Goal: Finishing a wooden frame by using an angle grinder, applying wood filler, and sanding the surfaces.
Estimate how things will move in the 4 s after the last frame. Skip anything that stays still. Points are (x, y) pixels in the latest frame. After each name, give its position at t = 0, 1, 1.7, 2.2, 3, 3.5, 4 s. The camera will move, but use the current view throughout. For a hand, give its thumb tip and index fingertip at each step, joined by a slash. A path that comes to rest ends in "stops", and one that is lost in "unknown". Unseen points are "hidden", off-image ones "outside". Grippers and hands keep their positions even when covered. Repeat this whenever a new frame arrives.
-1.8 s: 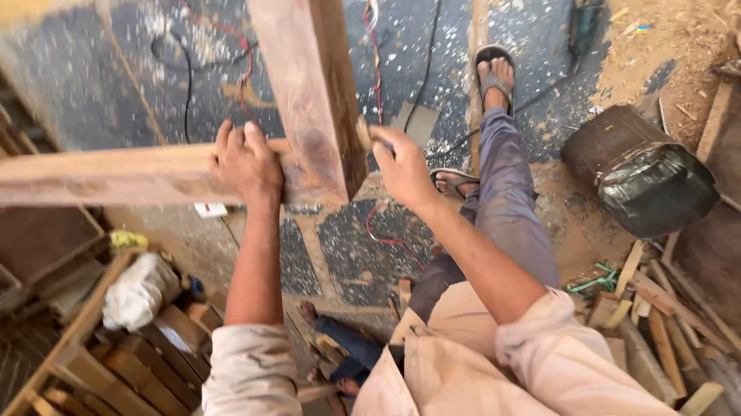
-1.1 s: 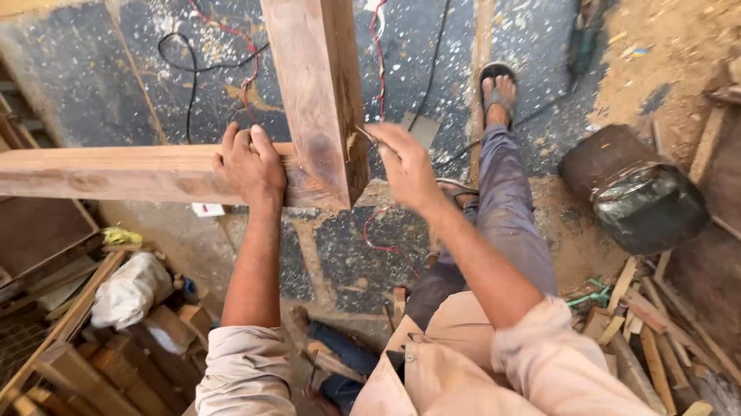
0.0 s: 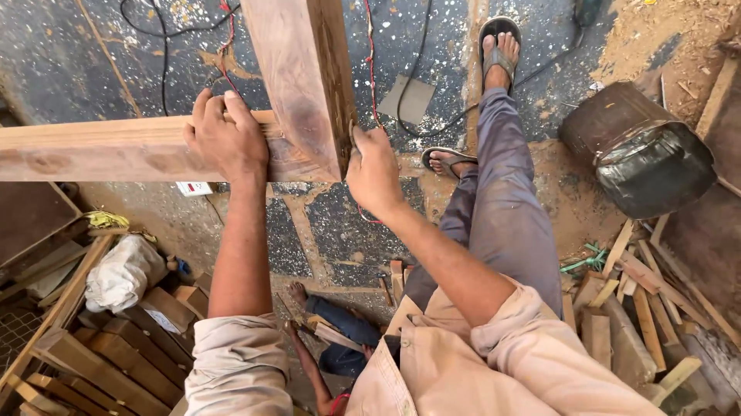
blue putty scraper: (354, 139) (380, 154) (354, 126) (374, 162) (342, 119) (393, 171) (390, 89)
right hand: (359, 153)/(354, 131) (379, 158)/(366, 144) (368, 144)/(352, 127) (372, 166)/(358, 153) (355, 134)/(343, 118) (392, 169)/(383, 161) (394, 96)/(389, 75)

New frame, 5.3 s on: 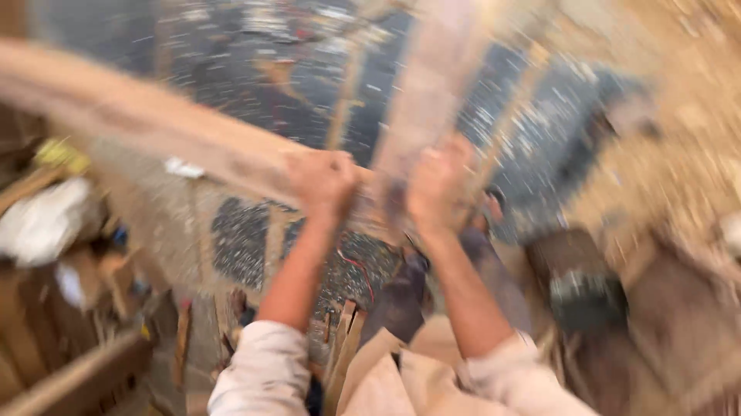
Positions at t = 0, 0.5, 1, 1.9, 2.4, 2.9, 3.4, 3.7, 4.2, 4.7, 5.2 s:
blue putty scraper: (454, 148) (454, 125) (437, 159) (446, 156) (477, 186) (423, 216) (428, 218) (411, 216) (420, 199) (432, 202) (420, 227)
left hand: (342, 153)/(340, 166) (348, 148)/(339, 156) (346, 150)/(337, 155) (343, 145)/(333, 151) (343, 142)/(336, 158) (347, 140)/(339, 143) (350, 139)/(340, 149) stops
right hand: (430, 155)/(438, 145) (428, 144)/(460, 127) (418, 186)/(436, 164) (447, 156)/(440, 147) (471, 195)/(465, 179) (416, 227)/(423, 210) (428, 226)/(429, 213) (414, 220)/(409, 212) (420, 208)/(420, 192) (429, 213)/(424, 202) (424, 230)/(419, 223)

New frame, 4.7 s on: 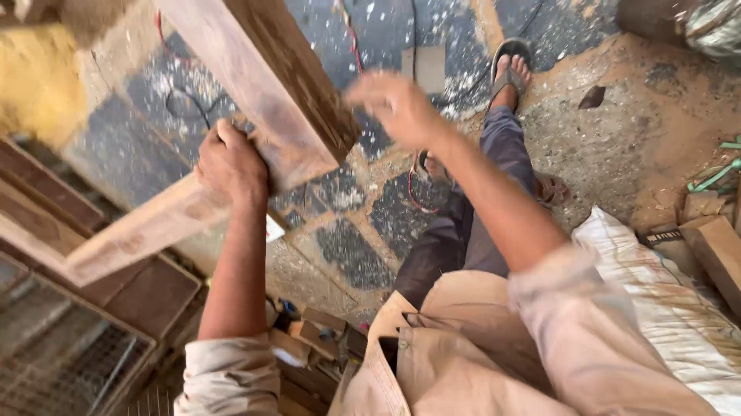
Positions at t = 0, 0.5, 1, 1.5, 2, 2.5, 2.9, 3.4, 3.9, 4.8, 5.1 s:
blue putty scraper: (354, 99) (370, 135) (337, 134) (336, 129) (355, 120) (386, 167) (394, 196) (381, 191) (360, 174) (344, 186) (329, 190)
left hand: (221, 121)/(241, 137) (221, 119)/(242, 136) (220, 118)/(244, 136) (220, 119)/(240, 132) (218, 117)/(240, 131) (215, 120)/(237, 130) (223, 124)/(238, 133) (219, 118)/(235, 126) (212, 122)/(228, 130) stops
right hand: (365, 113)/(344, 107) (381, 133)/(362, 133) (349, 149)/(338, 131) (355, 130)/(332, 127) (365, 133)/(348, 129) (388, 170)/(378, 153) (391, 186)/(385, 170) (382, 186)/(377, 163) (357, 188)/(364, 164) (340, 187)/(345, 165) (325, 191)/(338, 170)

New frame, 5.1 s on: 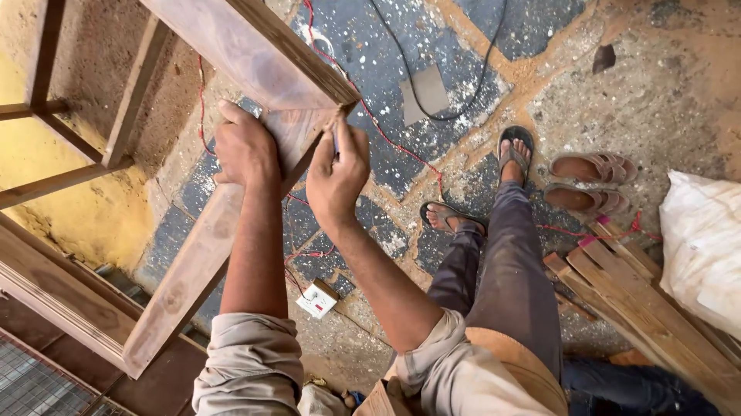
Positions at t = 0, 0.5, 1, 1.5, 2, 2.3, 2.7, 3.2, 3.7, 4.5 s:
blue putty scraper: (336, 134) (338, 139) (363, 115) (286, 18) (346, 89) (370, 2) outside outside outside outside
left hand: (220, 102)/(235, 125) (221, 103)/(238, 128) (220, 102)/(240, 129) (222, 106)/(241, 130) (226, 110)/(245, 129) (228, 110)/(246, 131) (225, 98)/(242, 120) outside outside outside
right hand: (331, 135)/(338, 109) (343, 146)/(340, 126) (370, 108)/(355, 110) (292, 25)/(269, 21) (349, 92)/(333, 94) (370, 16)/(358, 12) outside outside outside outside

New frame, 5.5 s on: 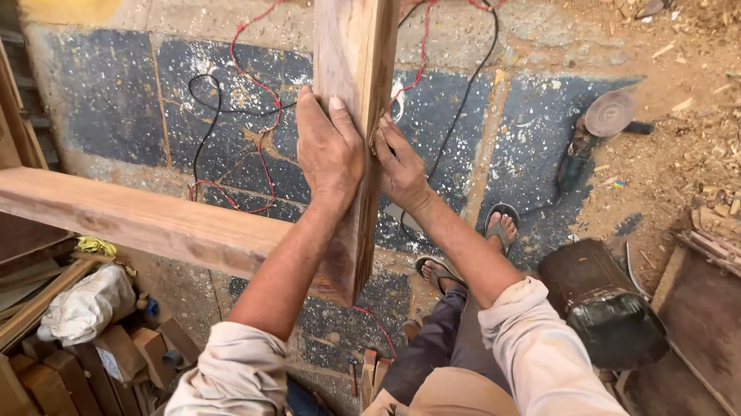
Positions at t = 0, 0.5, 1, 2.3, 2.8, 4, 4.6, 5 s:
blue putty scraper: (379, 136) (395, 101) (381, 172) (377, 194) (376, 181) (388, 180) (380, 187) (377, 171)
left hand: (335, 98)/(311, 86) (336, 100)/(320, 94) (334, 100)/(322, 95) stops
right hand: (381, 150)/(373, 130) (407, 122)/(388, 104) (405, 174)/(383, 161) (402, 199)/(380, 187) (385, 185)/(374, 175) (396, 190)/(384, 177) (391, 196)/(383, 175) (393, 182)/(377, 164)

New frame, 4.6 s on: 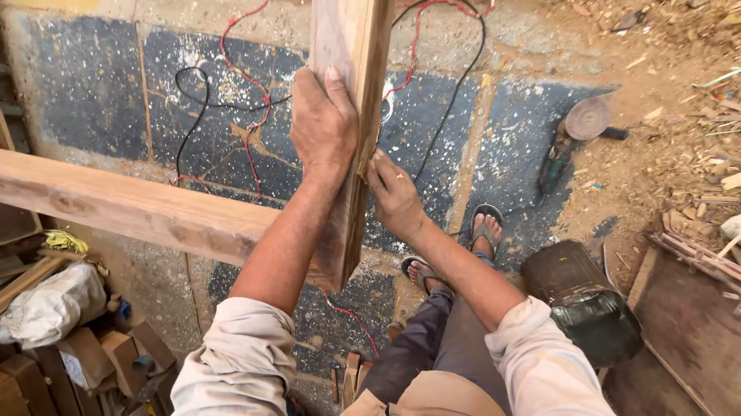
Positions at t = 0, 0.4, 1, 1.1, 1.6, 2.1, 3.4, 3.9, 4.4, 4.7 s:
blue putty scraper: (369, 170) (367, 152) (377, 176) (378, 158) (381, 160) (363, 185) (579, 145) (599, 48) outside outside
left hand: (333, 68)/(318, 76) (330, 69)/(316, 76) (331, 69)/(319, 78) (331, 68)/(318, 76) (330, 67)/(317, 77) (330, 65)/(313, 70) (351, 73)/(302, 58) (354, 75)/(306, 65) outside outside
right hand: (380, 180)/(373, 158) (382, 165)/(368, 144) (388, 189)/(371, 177) (387, 176)/(371, 160) (395, 171)/(377, 154) (384, 196)/(363, 178) (582, 145)/(579, 132) (604, 39)/(600, 27) outside outside

